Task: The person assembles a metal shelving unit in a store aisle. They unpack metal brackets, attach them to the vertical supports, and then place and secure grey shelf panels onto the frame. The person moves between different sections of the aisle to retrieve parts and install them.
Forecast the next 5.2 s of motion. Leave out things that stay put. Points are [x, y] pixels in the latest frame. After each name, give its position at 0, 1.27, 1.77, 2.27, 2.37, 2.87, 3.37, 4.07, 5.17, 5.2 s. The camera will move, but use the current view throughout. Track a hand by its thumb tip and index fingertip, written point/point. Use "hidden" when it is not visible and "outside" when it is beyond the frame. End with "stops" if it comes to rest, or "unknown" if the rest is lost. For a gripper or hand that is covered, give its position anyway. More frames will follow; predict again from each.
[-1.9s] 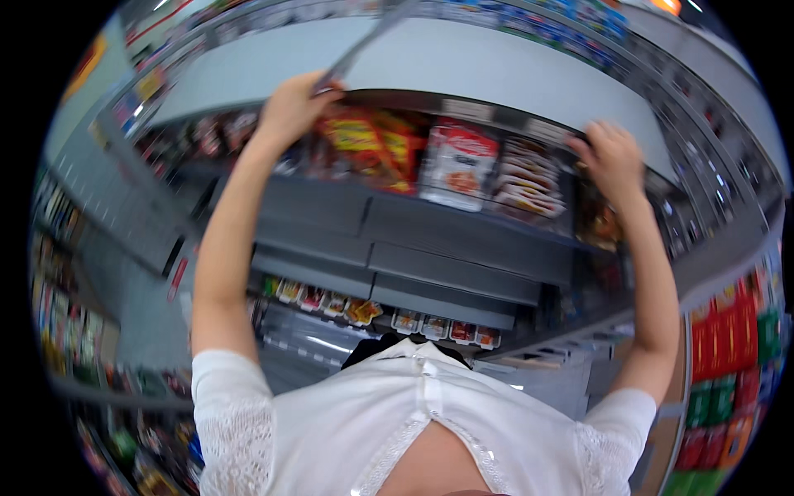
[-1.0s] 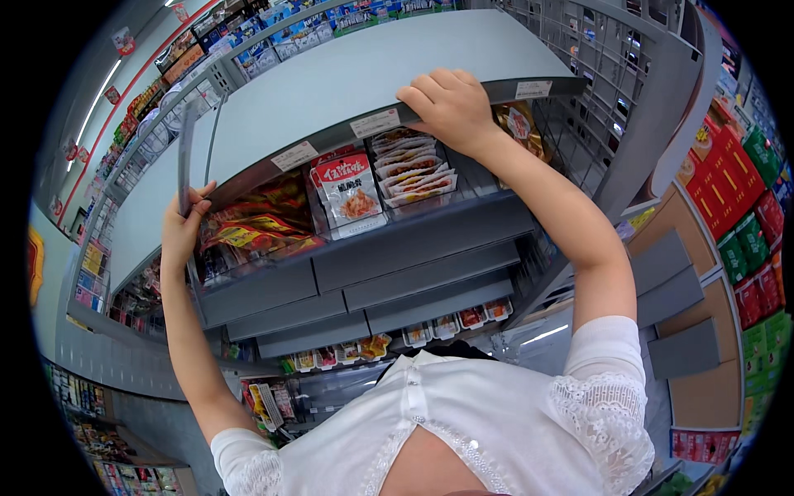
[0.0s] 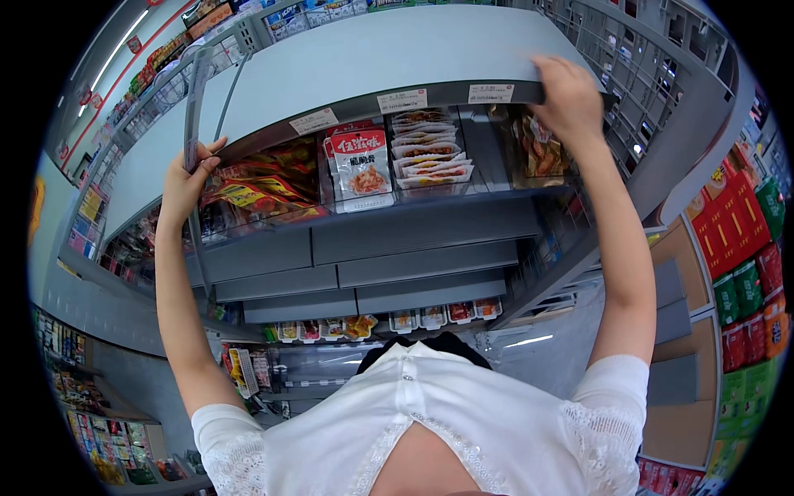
long grey price label strip: [191, 174] [204, 146] [170, 268] [157, 261] [165, 251] [170, 213] [153, 199] [160, 188] stops
long dark price label strip: [360, 108] [313, 120] [253, 146] stops
left hand: [214, 157]/[205, 163] [222, 150]/[222, 148] [110, 221]/[130, 213] [122, 252]/[134, 239] [127, 244]/[138, 234] [116, 233]/[129, 230] [117, 226]/[127, 228] [109, 221]/[122, 229] [108, 222]/[120, 216] [108, 223]/[120, 216]
right hand: [532, 91]/[535, 59] [346, 110]/[317, 93] [272, 182]/[236, 156] [233, 286]/[207, 252] [226, 263]/[207, 237] [185, 215]/[182, 208] [155, 201]/[156, 195] [150, 197]/[153, 190] [165, 194]/[148, 190] [165, 195]/[147, 190]

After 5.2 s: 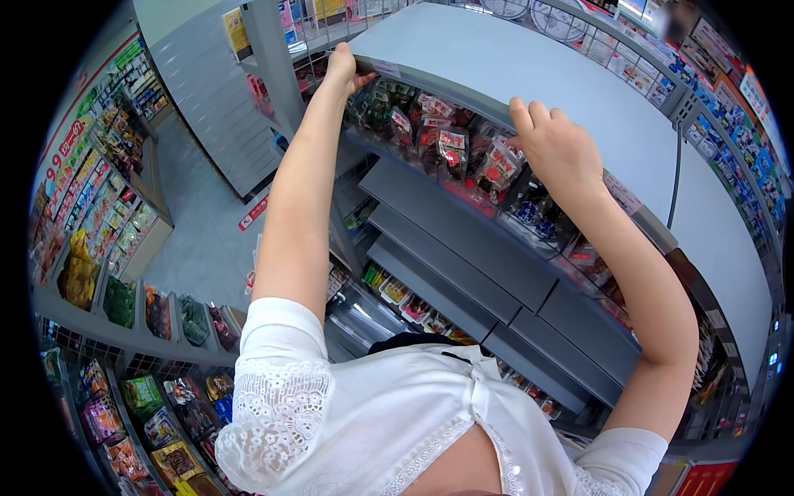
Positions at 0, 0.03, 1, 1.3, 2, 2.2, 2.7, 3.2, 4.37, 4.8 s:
long grey price label strip: [494, 110] [491, 110] [494, 107] [506, 117] [509, 122] [542, 139] [527, 145] [634, 189] hidden outside
long dark price label strip: [710, 306] [710, 306] [710, 306] [710, 306] [710, 306] [710, 306] [710, 306] [710, 306] hidden outside
left hand: [343, 42]/[361, 51] [342, 42]/[361, 51] [354, 43]/[361, 42] [355, 48]/[358, 46] [345, 43]/[347, 46] [344, 44]/[348, 47] [339, 48]/[350, 53] [460, 103]/[466, 92] [670, 231]/[676, 214] [593, 480]/[623, 457]
right hand: [530, 135]/[521, 106] [530, 136]/[520, 105] [527, 129]/[519, 99] [468, 95]/[461, 71] [532, 135]/[526, 89] [592, 173]/[595, 135] [592, 179]/[597, 172] [699, 288]/[713, 279] unknown

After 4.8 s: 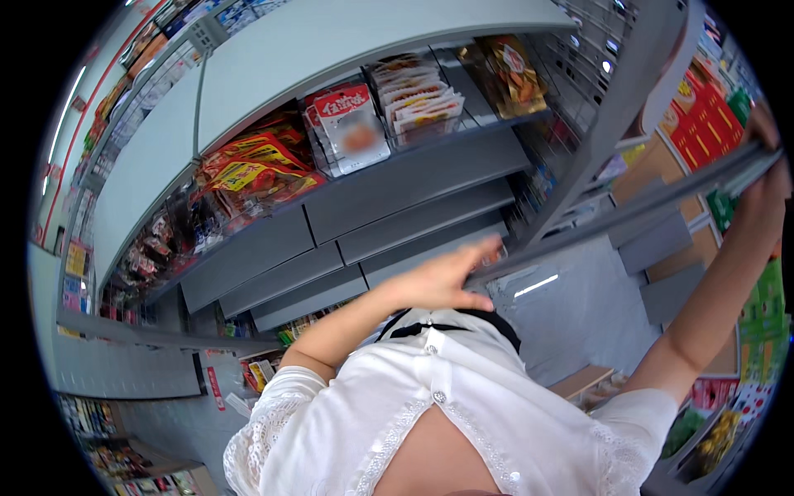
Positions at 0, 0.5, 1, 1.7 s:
long grey price label strip: [633, 213] [594, 219] [563, 275] hidden
long dark price label strip: [645, 203] [604, 209] [556, 272] hidden
left hand: [486, 304]/[496, 249] [491, 305]/[490, 302] [418, 326]/[411, 319] [417, 378]/[421, 377]

